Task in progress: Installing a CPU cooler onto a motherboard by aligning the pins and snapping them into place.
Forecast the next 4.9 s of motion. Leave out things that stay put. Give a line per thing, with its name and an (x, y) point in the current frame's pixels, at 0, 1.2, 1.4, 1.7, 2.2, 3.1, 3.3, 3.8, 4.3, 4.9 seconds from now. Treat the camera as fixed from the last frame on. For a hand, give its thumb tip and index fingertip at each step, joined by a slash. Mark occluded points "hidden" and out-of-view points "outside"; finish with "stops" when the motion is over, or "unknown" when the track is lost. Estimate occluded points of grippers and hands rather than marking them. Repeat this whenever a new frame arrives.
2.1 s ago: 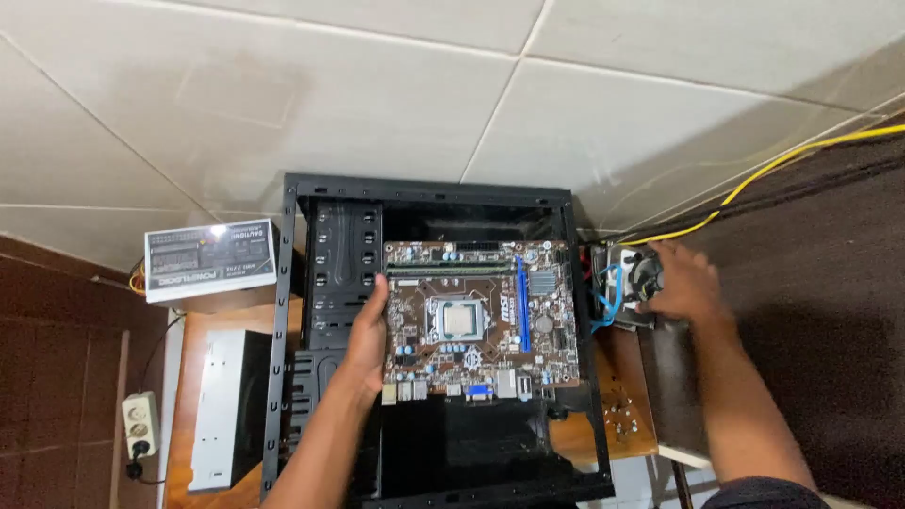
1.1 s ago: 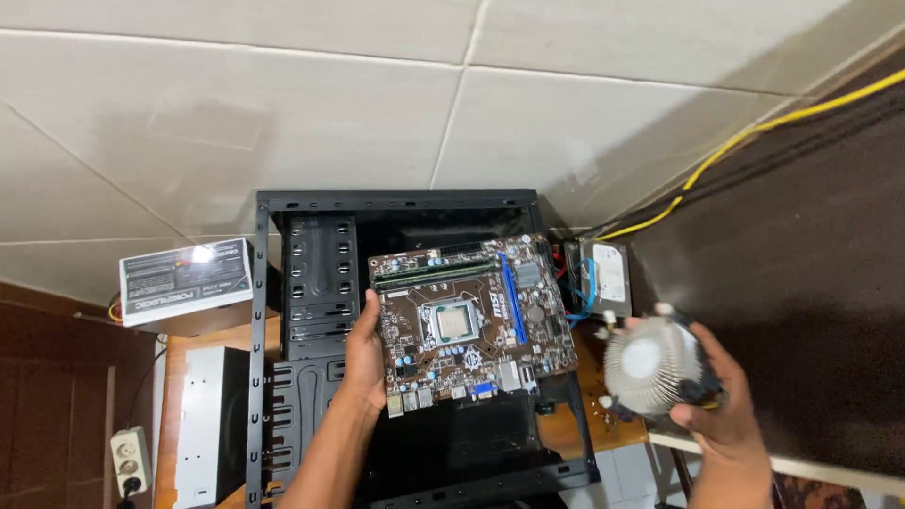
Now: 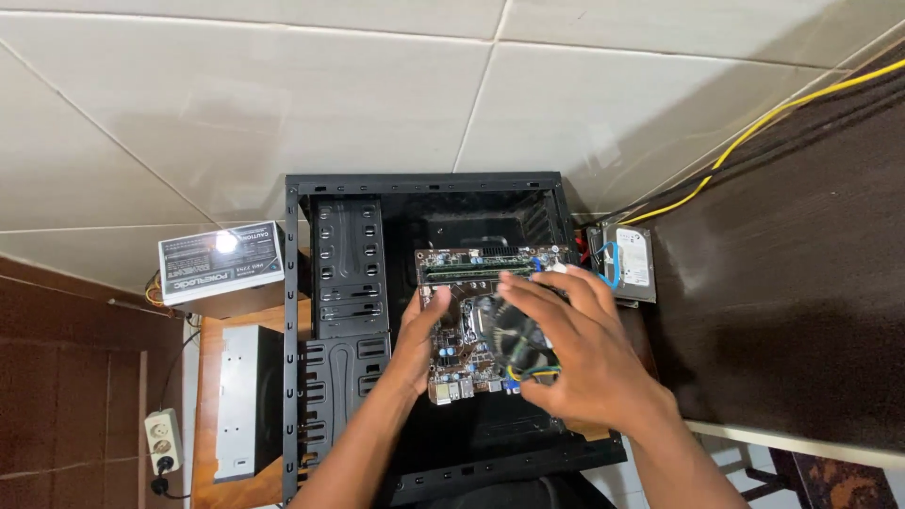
brown MSI motherboard: (495, 322) (515, 314) (504, 310) (497, 301) (500, 299) (528, 339) (538, 360) (527, 357) (536, 354) (517, 321)
CPU cooler with black fan: (523, 332) (502, 324) (502, 323) (503, 316) (508, 323) (534, 378) (540, 374) (524, 366) (520, 352) (518, 319)
left hand: (447, 294)/(439, 275) (474, 322)/(458, 283) (469, 319)/(451, 284) (467, 317)/(447, 282) (480, 321)/(450, 279) (445, 294)/(449, 289) (458, 300)/(463, 298) (461, 288)/(462, 282) (458, 323)/(459, 303) (474, 312)/(458, 287)
right hand: (517, 387)/(502, 291) (583, 332)/(583, 259) (514, 380)/(559, 275) (486, 379)/(555, 275) (470, 364)/(537, 262) (577, 367)/(475, 355) (595, 371)/(467, 364) (568, 326)/(466, 362) (573, 345)/(469, 316) (584, 307)/(629, 249)

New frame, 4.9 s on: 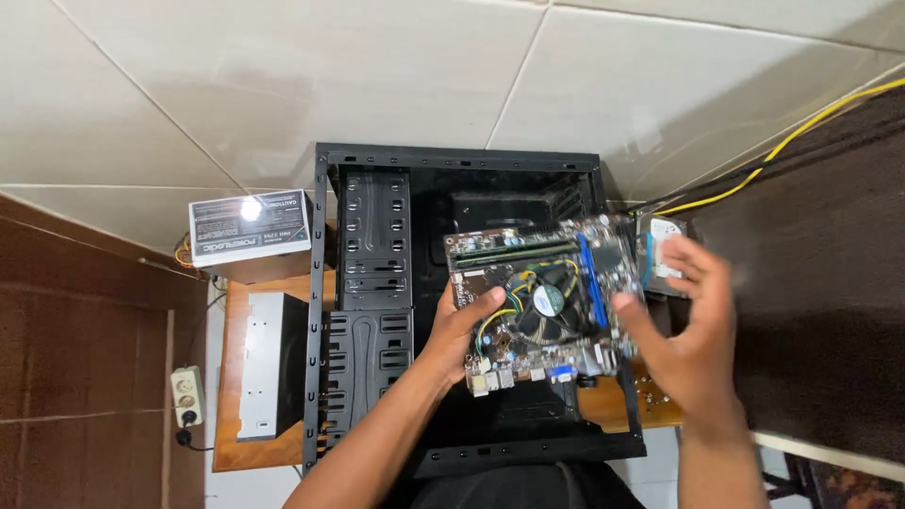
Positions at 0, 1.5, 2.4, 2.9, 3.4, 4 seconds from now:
brown MSI motherboard: (543, 307) (568, 300) (526, 275) (521, 273) (535, 287) (529, 287)
CPU cooler with black fan: (544, 305) (589, 331) (561, 303) (580, 309) (561, 325) (552, 319)
left hand: (500, 295)/(483, 268) (550, 354)/(511, 273) (530, 316)/(500, 272) (481, 284)/(487, 270) (491, 284)/(486, 261) (510, 293)/(493, 280)
right hand: (620, 297)/(673, 239) (601, 342)/(607, 279) (526, 339)/(571, 275) (546, 355)/(619, 243) (580, 370)/(539, 261) (569, 361)/(527, 281)

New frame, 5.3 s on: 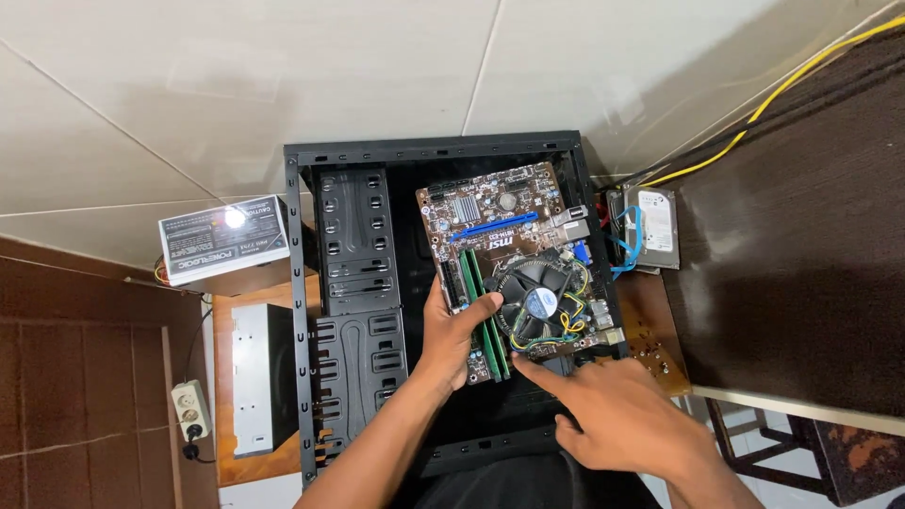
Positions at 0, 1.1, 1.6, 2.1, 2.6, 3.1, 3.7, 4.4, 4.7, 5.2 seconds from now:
brown MSI motherboard: (519, 270) (517, 272) (523, 280) (513, 272) (517, 271) (517, 271) (543, 274) (561, 278) (565, 276) (578, 284)
CPU cooler with black fan: (539, 301) (540, 305) (546, 321) (602, 315) (600, 333) (598, 348) (570, 327) (582, 341) stops
left hand: (499, 297)/(471, 260) (503, 302)/(476, 263) (516, 306)/(491, 269) (476, 289)/(475, 261) (474, 290)/(469, 255) (474, 292)/(464, 253) (510, 320)/(500, 272) (513, 361)/(510, 314) (514, 365)/(510, 329) (517, 367)/(516, 315)
right hand: (561, 418)/(518, 359) (556, 448)/(525, 363) (561, 369)/(513, 285) (588, 370)/(604, 260) (583, 375)/(590, 280) (578, 389)/(583, 291) (592, 347)/(540, 302) (595, 356)/(554, 347) (581, 356)/(556, 350) (577, 347)/(552, 344)

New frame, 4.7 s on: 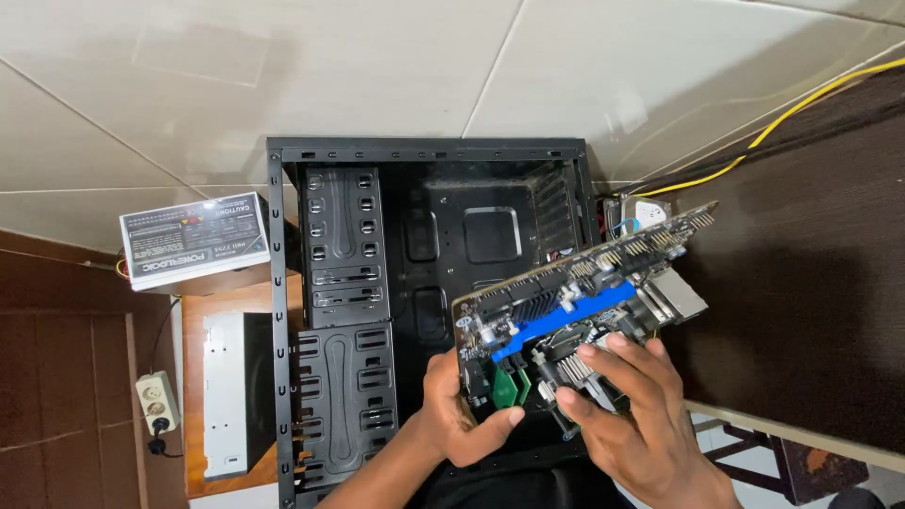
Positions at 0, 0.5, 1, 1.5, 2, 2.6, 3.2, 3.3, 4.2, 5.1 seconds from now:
brown MSI motherboard: (577, 311) (590, 321) (571, 307) (550, 318) (536, 312) (536, 312) (525, 287) (531, 292) (538, 318) (518, 291)
CPU cooler with black fan: (591, 379) (595, 380) (585, 362) (565, 353) (562, 353) (565, 354) (550, 324) (552, 330) (567, 360) (544, 328)
left hand: (519, 406)/(514, 364) (522, 409)/(521, 349) (524, 389)/(520, 345) (533, 362)/(519, 334) (523, 359)/(509, 313) (524, 361)/(508, 313) (511, 334)/(485, 285) (519, 337)/(485, 285) (532, 366)/(496, 288) (512, 341)/(461, 271)
right hand: (584, 389)/(562, 389) (581, 381)/(559, 383) (600, 385)/(554, 354) (550, 386)/(536, 299) (536, 308)/(530, 319) (524, 315)/(535, 324) (574, 299)/(575, 285) (551, 313)/(548, 297) (552, 313)/(551, 333) (511, 314)/(506, 295)

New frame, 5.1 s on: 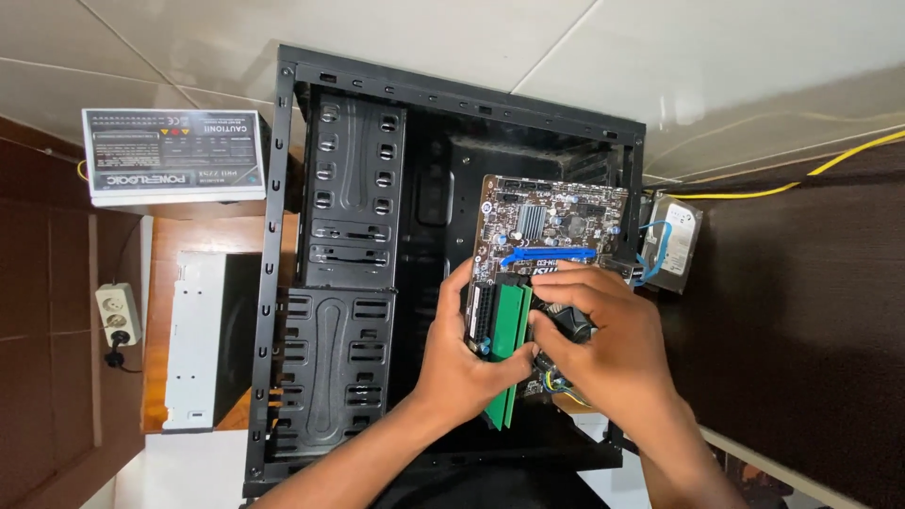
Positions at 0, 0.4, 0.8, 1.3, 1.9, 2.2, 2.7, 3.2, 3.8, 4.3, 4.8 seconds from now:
brown MSI motherboard: (549, 294) (544, 294) (546, 295) (558, 305) (560, 313) (575, 315) (576, 318) (552, 313) (568, 314) (547, 289) (551, 318)
CPU cooler with black fan: (568, 339) (568, 340) (572, 339) (585, 353) (584, 358) (592, 364) (582, 383) (567, 330) (597, 321) (561, 305) (568, 319)
left hand: (532, 349)/(487, 258) (532, 349)/(488, 256) (529, 343)/(473, 257) (538, 359)/(502, 280) (541, 362)/(507, 281) (528, 364)/(495, 272) (524, 385)/(492, 294) (524, 340)/(490, 276) (473, 323)/(512, 274) (522, 368)/(526, 303) (505, 351)/(517, 298)
right hand: (534, 316)/(532, 294) (532, 315)/(531, 293) (581, 305)/(572, 277) (550, 341)/(559, 309) (550, 336)/(553, 301) (692, 322)/(772, 282) (642, 395)/(672, 304) (616, 344)/(621, 291) (621, 343)/(619, 311) (569, 370)/(590, 340) (529, 439)/(547, 396)

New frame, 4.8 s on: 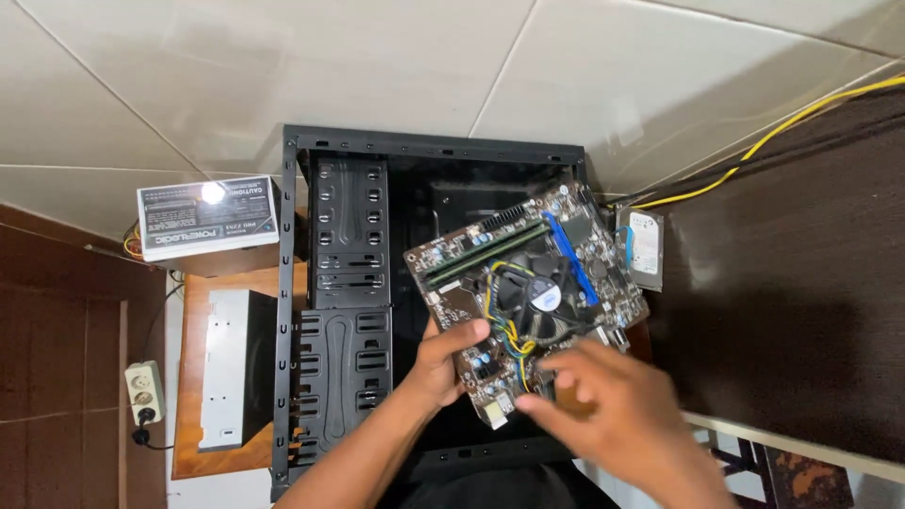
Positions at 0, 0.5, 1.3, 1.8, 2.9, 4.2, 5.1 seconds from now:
brown MSI motherboard: (523, 297) (536, 316) (541, 320) (531, 290) (540, 290) (524, 302) (517, 303)
CPU cooler with black fan: (537, 296) (546, 306) (556, 326) (536, 320) (536, 331) (532, 321) (525, 315)
left hand: (487, 327)/(495, 288) (480, 326)/(489, 290) (488, 348)/(496, 317) (487, 358)/(488, 329) (486, 375)/(489, 360) (511, 346)/(513, 320) (505, 332)/(501, 300)
right hand: (522, 407)/(536, 373) (603, 383)/(602, 379) (571, 340)/(572, 297) (511, 355)/(522, 278) (500, 365)/(515, 295) (506, 357)/(515, 283) (501, 355)/(505, 277)

